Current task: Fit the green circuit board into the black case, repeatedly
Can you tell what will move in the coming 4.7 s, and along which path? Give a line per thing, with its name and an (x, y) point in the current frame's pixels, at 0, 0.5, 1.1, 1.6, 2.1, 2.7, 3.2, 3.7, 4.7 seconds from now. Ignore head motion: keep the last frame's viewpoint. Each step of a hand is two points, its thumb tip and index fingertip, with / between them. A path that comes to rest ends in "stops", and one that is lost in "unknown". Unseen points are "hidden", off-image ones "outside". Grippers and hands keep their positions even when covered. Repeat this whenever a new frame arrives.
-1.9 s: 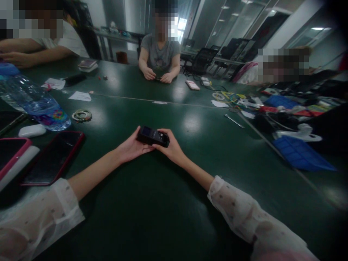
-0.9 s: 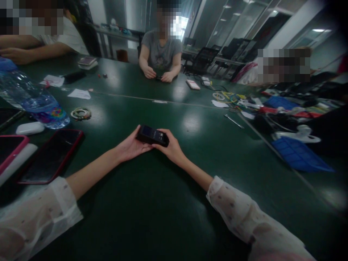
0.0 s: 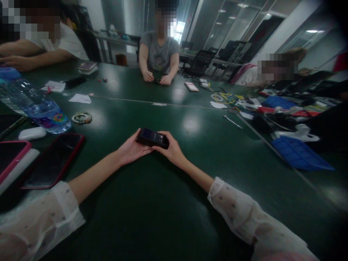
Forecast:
black plastic case: (153, 139) (153, 138) (152, 138) (153, 138) (153, 138) (168, 125) (168, 130) (168, 131) (158, 132)
right hand: (154, 147)/(157, 134) (154, 147)/(157, 134) (154, 147)/(157, 134) (153, 147)/(158, 134) (154, 147)/(158, 134) (166, 132)/(174, 123) (167, 136)/(172, 126) (166, 137)/(172, 124) (158, 142)/(163, 128)

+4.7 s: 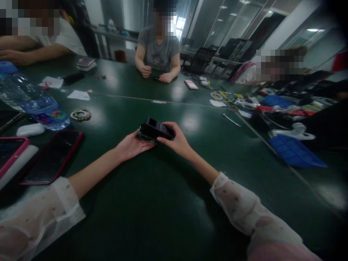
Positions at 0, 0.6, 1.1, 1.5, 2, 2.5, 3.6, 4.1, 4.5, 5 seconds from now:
black plastic case: (157, 130) (153, 136) (152, 136) (152, 136) (152, 136) (153, 136) (153, 136) (155, 133) (163, 123) (171, 125)
right hand: (157, 139)/(162, 125) (153, 145)/(156, 131) (153, 145)/(156, 132) (152, 146)/(157, 132) (153, 146)/(157, 133) (153, 145)/(158, 133) (154, 144)/(158, 132) (154, 142)/(160, 129) (161, 133)/(169, 120) (170, 131)/(176, 122)

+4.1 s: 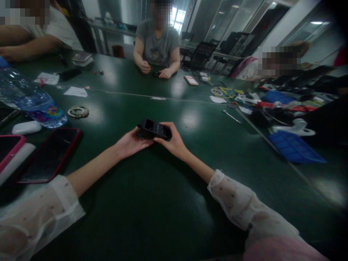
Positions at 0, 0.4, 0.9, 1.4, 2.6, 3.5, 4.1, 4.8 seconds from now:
black plastic case: (155, 130) (163, 120) (171, 121) (171, 122) (170, 122) (178, 116) (161, 123) (152, 134)
green circuit board with screen: (145, 136) (150, 133) (151, 133) (152, 134) (152, 134) (152, 133) (151, 134) hidden
right hand: (154, 139)/(160, 126) (161, 129)/(169, 116) (170, 127)/(176, 119) (169, 126)/(176, 116) (170, 127)/(175, 118) (176, 120)/(181, 114) (160, 131)/(165, 118) (153, 144)/(156, 130)

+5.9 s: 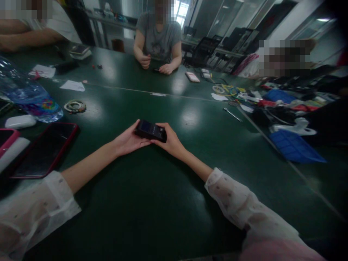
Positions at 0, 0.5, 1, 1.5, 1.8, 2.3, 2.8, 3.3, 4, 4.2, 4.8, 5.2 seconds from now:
black plastic case: (151, 131) (151, 131) (151, 131) (151, 130) (151, 130) (153, 129) (164, 120) (172, 120) stops
green circuit board with screen: hidden hidden hidden hidden hidden (143, 133) (148, 128) (150, 130) (150, 129) (149, 129) (150, 129) (147, 134)
left hand: (140, 121)/(151, 126) (140, 121)/(150, 126) (140, 121)/(150, 126) (140, 121)/(151, 125) (140, 121)/(151, 125) (139, 124)/(151, 125) (140, 124)/(151, 126) (140, 124)/(150, 126) (139, 121)/(152, 127) (139, 121)/(152, 126) (142, 127)/(141, 114) (143, 144)/(143, 129)
right hand: (152, 141)/(156, 126) (152, 141)/(155, 126) (152, 141)/(155, 126) (152, 140)/(155, 126) (152, 140)/(155, 126) (152, 139)/(156, 123) (163, 129)/(173, 114) (170, 125)/(177, 116) (155, 137)/(156, 119) (152, 140)/(150, 123) (155, 137)/(151, 125) (152, 141)/(149, 130)

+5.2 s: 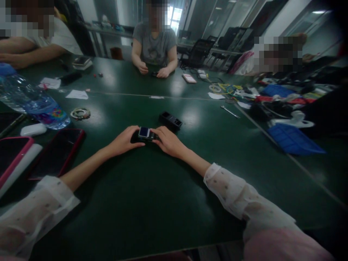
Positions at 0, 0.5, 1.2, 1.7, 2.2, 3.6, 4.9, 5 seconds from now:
black plastic case: (170, 122) (168, 121) (170, 119) (157, 128) (153, 133) (151, 138) (154, 134) (153, 135)
green circuit board with screen: (148, 135) (151, 136) (151, 136) (149, 138) (149, 142) hidden hidden hidden
left hand: (145, 145)/(144, 131) (144, 143)/(145, 132) (144, 143)/(144, 132) (144, 143)/(144, 132) (144, 144)/(143, 128) (143, 146)/(142, 132) (142, 131)/(146, 128) (139, 127)/(147, 130)
right hand: (153, 141)/(150, 131) (166, 126)/(169, 114) (168, 124)/(175, 115) (159, 137)/(162, 121) (155, 142)/(155, 125) (154, 147)/(154, 133) (153, 144)/(158, 130) (153, 144)/(157, 131)

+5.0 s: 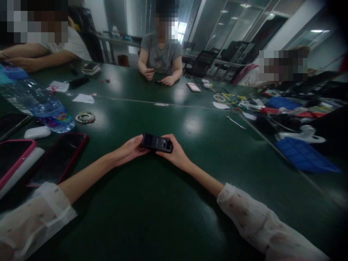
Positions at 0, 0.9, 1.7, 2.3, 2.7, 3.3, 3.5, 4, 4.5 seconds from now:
black plastic case: (157, 144) (156, 142) (165, 135) (174, 130) (173, 131) (172, 131) (173, 131) (173, 131) (164, 133)
left hand: (144, 134)/(151, 137) (142, 136)/(148, 136) (144, 142)/(150, 137) stops
right hand: (157, 153)/(162, 139) (158, 152)/(161, 138) (166, 143)/(173, 129) (174, 135)/(180, 126) (173, 137)/(177, 127) (173, 137)/(178, 125) (174, 136)/(179, 124) (174, 136)/(178, 125) (167, 142)/(170, 127)

